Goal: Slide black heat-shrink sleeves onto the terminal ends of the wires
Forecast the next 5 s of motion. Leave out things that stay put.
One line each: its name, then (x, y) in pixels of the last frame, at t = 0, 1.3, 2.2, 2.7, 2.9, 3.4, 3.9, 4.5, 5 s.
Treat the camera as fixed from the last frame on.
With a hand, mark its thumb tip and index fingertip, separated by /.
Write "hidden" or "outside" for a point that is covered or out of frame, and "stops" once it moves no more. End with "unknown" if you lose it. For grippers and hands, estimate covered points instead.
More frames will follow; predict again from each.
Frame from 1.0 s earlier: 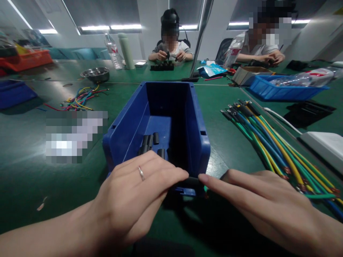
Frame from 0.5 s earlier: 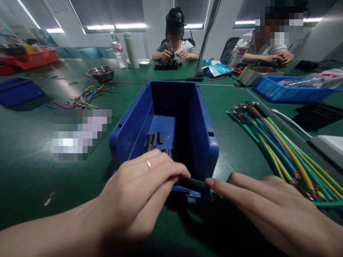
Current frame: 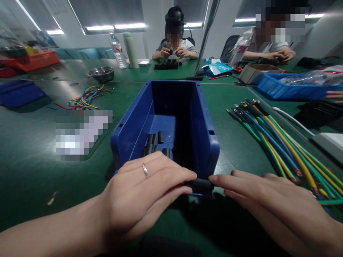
green-yellow wire with ring terminal: hidden hidden (228, 200) (251, 206) (299, 188) outside hidden hidden hidden
black heat-shrink sleeve: (198, 185) (204, 201) (209, 196) (226, 200) (275, 160) outside hidden hidden hidden
right hand: (238, 194)/(205, 180) (233, 203)/(211, 198) (234, 220)/(223, 197) (273, 208)/(242, 200) unknown

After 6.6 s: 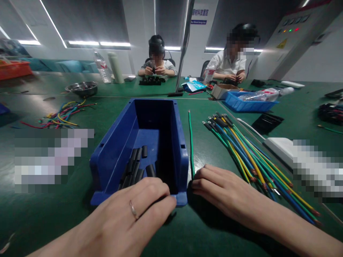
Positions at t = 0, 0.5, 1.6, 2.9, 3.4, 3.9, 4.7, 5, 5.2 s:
left hand: (150, 204)/(174, 206) (155, 196)/(172, 209) (160, 200)/(174, 194) (165, 210)/(169, 192) unknown
right hand: (194, 189)/(199, 194) (196, 190)/(195, 192) (196, 187)/(199, 191) (192, 189)/(187, 186) (195, 198)/(190, 204) (195, 197)/(186, 192) (191, 198)/(183, 182) (190, 198)/(185, 196) (192, 204)/(187, 202)

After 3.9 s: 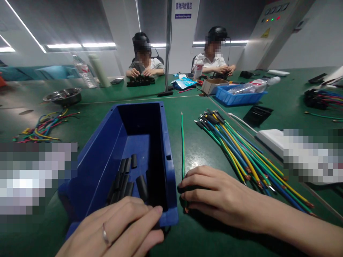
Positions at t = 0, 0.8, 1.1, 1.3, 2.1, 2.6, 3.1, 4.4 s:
green-yellow wire with ring terminal: (183, 153) (183, 153) (183, 153) (183, 153) (183, 153) (186, 191) (190, 188) (193, 192)
left hand: (147, 231)/(157, 212) (154, 230)/(160, 213) (153, 230)/(160, 215) (153, 228)/(161, 213) (152, 230)/(165, 210) (156, 233)/(168, 214) (155, 232)/(166, 218) (158, 248)/(164, 228)
right hand: (191, 208)/(181, 203) (186, 210)/(178, 191) (185, 210)/(180, 207) (186, 219)/(182, 216) (194, 239)/(178, 185) (191, 186)/(185, 174) (188, 197)/(181, 181) (191, 189)/(181, 163)

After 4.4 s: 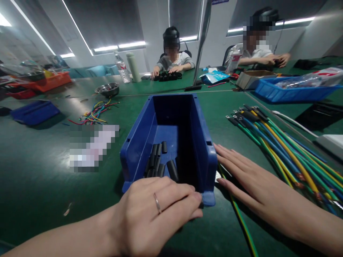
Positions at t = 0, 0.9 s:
green-yellow wire with ring terminal: (225, 182) (235, 179)
right hand: (222, 179)/(210, 153) (226, 174)/(217, 158)

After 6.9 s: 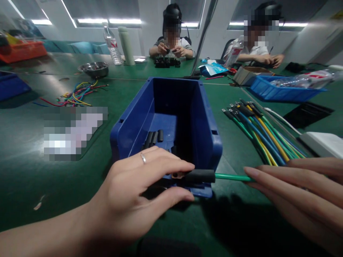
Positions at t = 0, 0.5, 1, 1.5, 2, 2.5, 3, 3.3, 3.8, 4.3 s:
green-yellow wire with ring terminal: (245, 178) (248, 180) (264, 183) (260, 186) (248, 185) (244, 182) (245, 193) (245, 186) (252, 187) (247, 182)
black heat-shrink sleeve: (200, 176) (200, 178) (214, 179) (209, 180) (203, 180) (202, 177) (201, 185) (199, 184) (203, 187) (203, 181)
left hand: (193, 188)/(193, 173) (188, 182)/(190, 176) (182, 173)/(186, 177) (192, 177)/(186, 179) (190, 184)/(191, 171) (187, 179)/(187, 168) (184, 173)/(181, 198) (181, 172)/(180, 199) (191, 195)/(179, 195) (181, 174)/(175, 171)

